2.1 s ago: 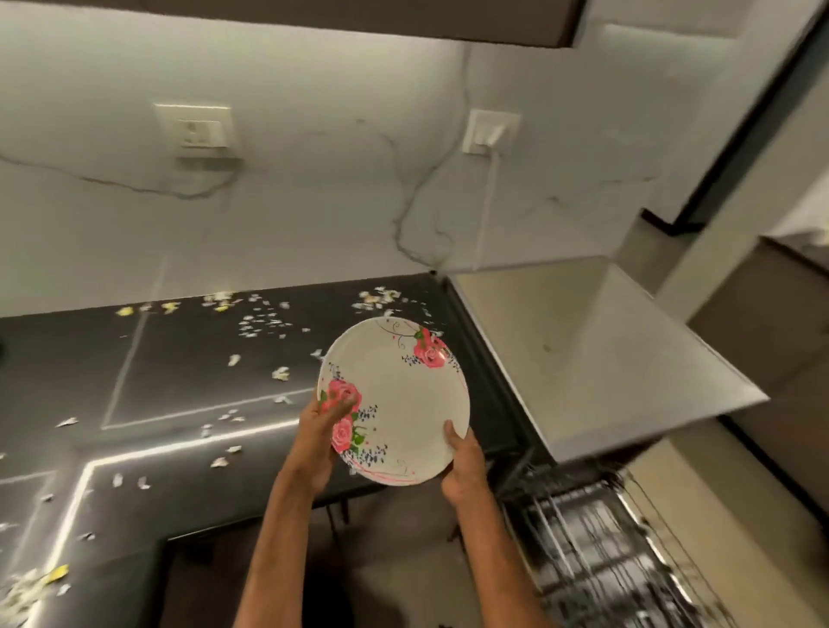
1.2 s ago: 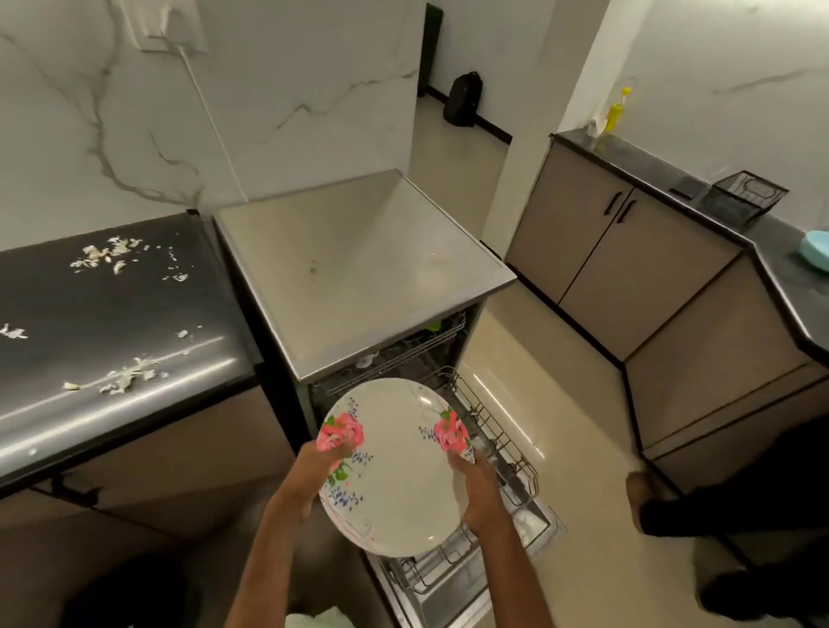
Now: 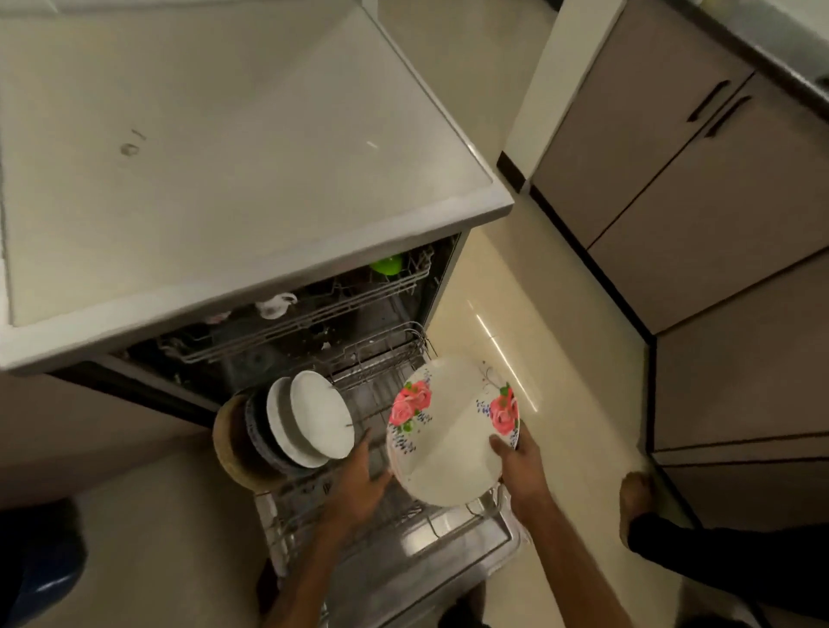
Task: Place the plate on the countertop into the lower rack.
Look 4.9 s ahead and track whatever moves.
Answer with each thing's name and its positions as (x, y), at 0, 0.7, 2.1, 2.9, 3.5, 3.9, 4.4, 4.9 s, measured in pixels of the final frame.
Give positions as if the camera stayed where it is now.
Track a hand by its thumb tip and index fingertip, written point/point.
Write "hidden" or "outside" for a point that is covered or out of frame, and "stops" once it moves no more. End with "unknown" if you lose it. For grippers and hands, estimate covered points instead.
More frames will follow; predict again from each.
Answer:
white plate with pink roses: (453, 431) (436, 358) (409, 369) stops
left hand: (391, 468)/(368, 430) (416, 430)/(404, 396) (403, 423)/(393, 392) (280, 467)/(272, 431) outside unknown
right hand: (493, 445)/(494, 416) (457, 360)/(455, 337) (421, 367)/(427, 341) (273, 443)/(285, 412) outside unknown

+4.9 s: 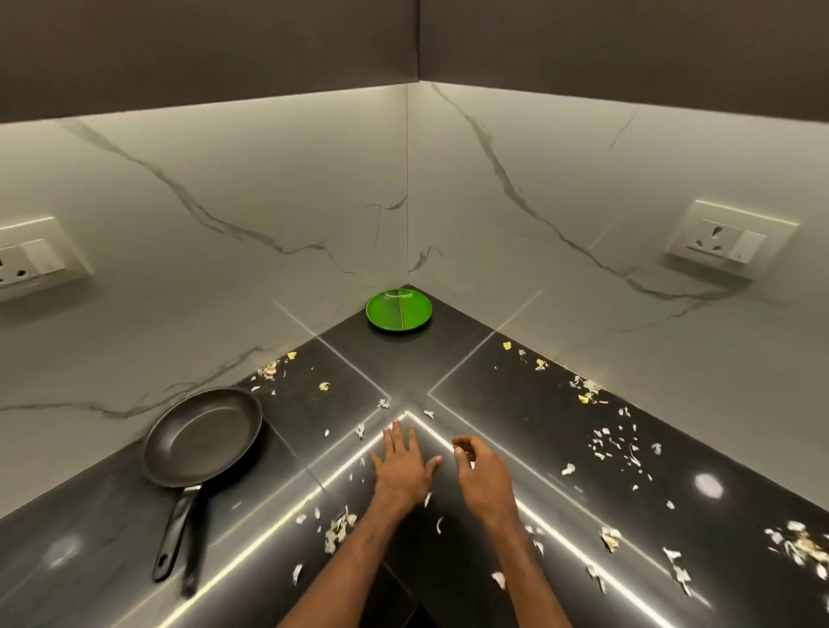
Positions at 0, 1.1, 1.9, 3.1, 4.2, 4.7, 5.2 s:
small green plate: (399, 309) (400, 311) (471, 394) outside hidden hidden outside
left hand: (437, 452)/(406, 423) (426, 432)/(403, 412) (416, 408)/(412, 413) outside unknown
right hand: (457, 450)/(450, 442) (421, 329)/(426, 329) (495, 428)/(500, 413) outside unknown

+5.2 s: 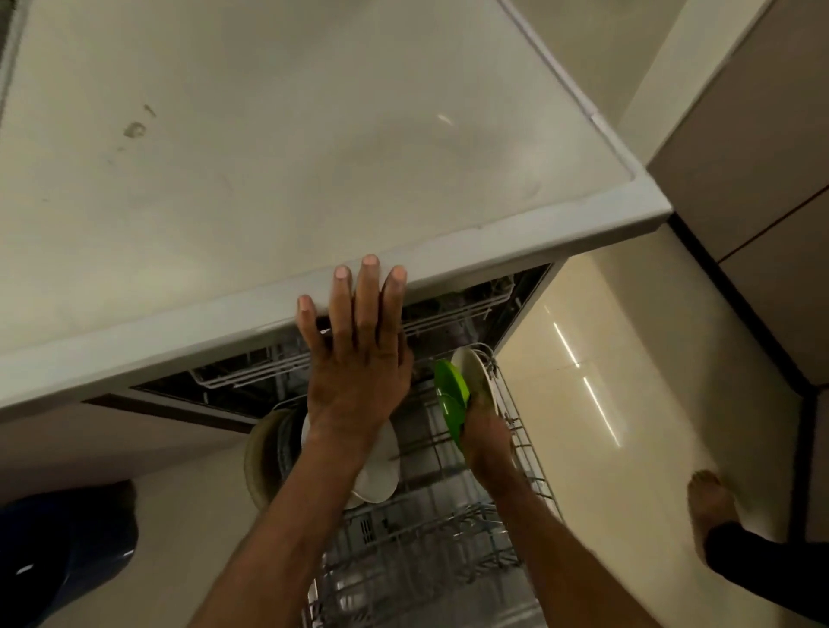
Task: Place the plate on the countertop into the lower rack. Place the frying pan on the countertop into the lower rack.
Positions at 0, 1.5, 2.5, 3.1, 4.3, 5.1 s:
left hand: (393, 335)/(387, 269) (392, 323)/(392, 268) (394, 428)/(381, 314) outside unknown
right hand: (471, 410)/(469, 410) (421, 436)/(445, 423) (463, 500)/(479, 466) outside unknown

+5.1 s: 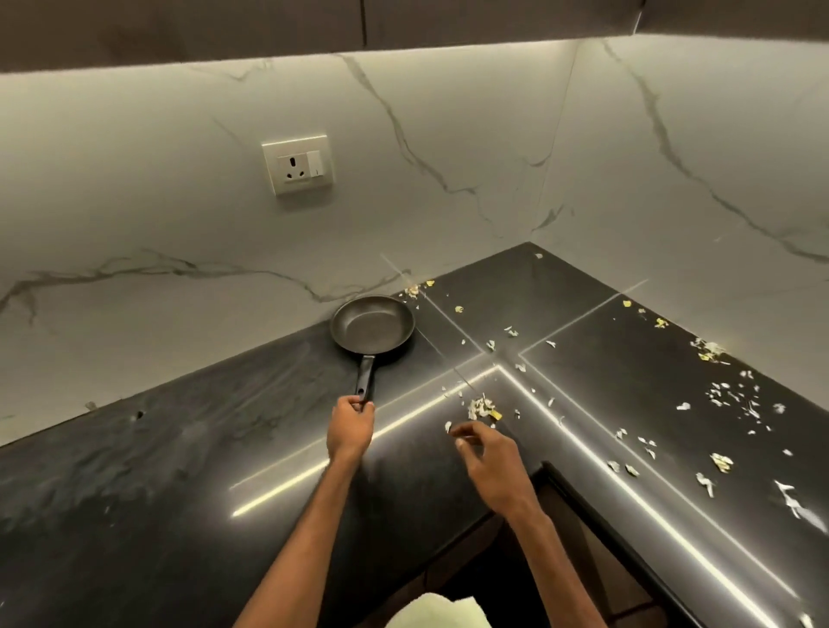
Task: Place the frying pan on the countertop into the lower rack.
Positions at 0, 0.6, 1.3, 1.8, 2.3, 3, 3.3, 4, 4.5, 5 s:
teal frying pan with black handle: (373, 326) (415, 311) (737, 578) outside hidden hidden hidden outside outside outside
left hand: (371, 406)/(365, 406) (411, 354)/(414, 372) (574, 549)/(581, 543) outside outside unknown
right hand: (458, 443)/(451, 431) (490, 441)/(485, 435) outside/(827, 625) unknown

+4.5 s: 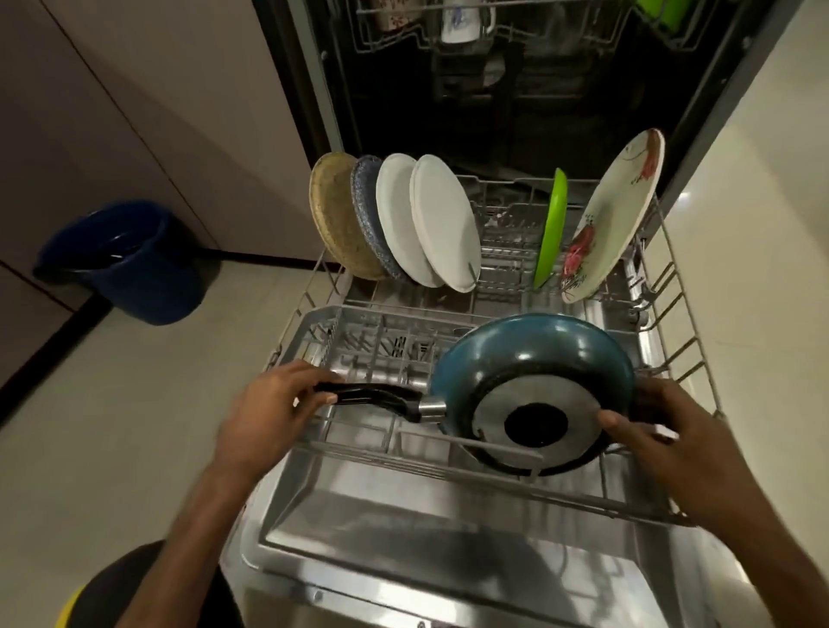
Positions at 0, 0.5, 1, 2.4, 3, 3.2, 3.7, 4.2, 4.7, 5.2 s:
teal frying pan with black handle: (531, 394) (504, 406) (487, 395) (512, 395) (492, 397) (502, 246) stops
grey wire lower dishwasher rack: (486, 337) (486, 337) (486, 337) (486, 337) (486, 337) (486, 337) (486, 337) (486, 337) (485, 330) (482, 296)
left hand: (332, 395)/(343, 380) (336, 409)/(352, 403) (363, 405)/(372, 404) (427, 378)/(445, 372) (402, 381)/(417, 372) (387, 399)/(400, 382) (370, 361)/(330, 314) (364, 363)/(337, 314) (445, 411)/(410, 330) (454, 365)/(416, 296)
right hand: (601, 425)/(613, 392) (578, 449)/(591, 411) (576, 440)/(583, 420) (582, 414)/(593, 381) (579, 414)/(569, 400) (598, 441)/(572, 418) (594, 433)/(578, 416) (624, 408)/(606, 382) (545, 426)/(556, 376) (543, 375)/(555, 339)

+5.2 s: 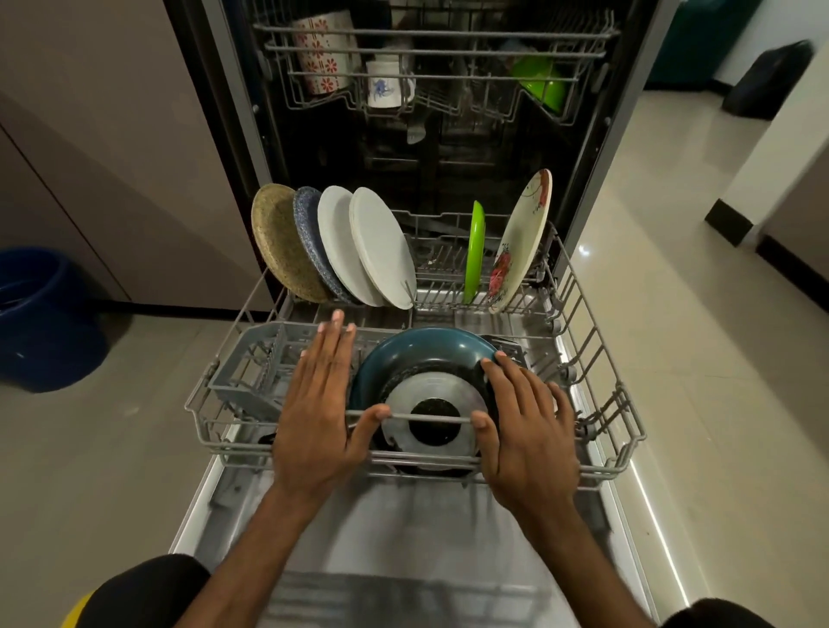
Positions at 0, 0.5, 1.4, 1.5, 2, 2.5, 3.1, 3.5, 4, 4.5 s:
grey wire lower dishwasher rack: (417, 334) (420, 295) (426, 259) (427, 259) (428, 260) (425, 261) (428, 257) (431, 252) (430, 245) (431, 244)
tan speckled plate: (282, 243) (282, 243) (282, 243) (282, 243) (282, 243) (322, 195) (326, 189) (327, 185) (327, 185) (327, 177)
left hand: (390, 393)/(349, 329) (400, 321)/(369, 273) (402, 331)/(373, 277) (403, 331)/(373, 277) (337, 232)/(298, 213) (341, 221)/(298, 210) (338, 208)/(304, 184) (359, 222)/(329, 192) (384, 246)/(356, 216) (334, 196)/(304, 179)
right hand: (477, 398)/(486, 365) (471, 322)/(478, 299) (466, 275)/(476, 247) (465, 276)/(475, 247) (464, 282)/(476, 249) (449, 287)/(476, 245) (447, 287)/(472, 246) (446, 276)/(471, 239) (447, 260)/(469, 225) (448, 260)/(469, 225)

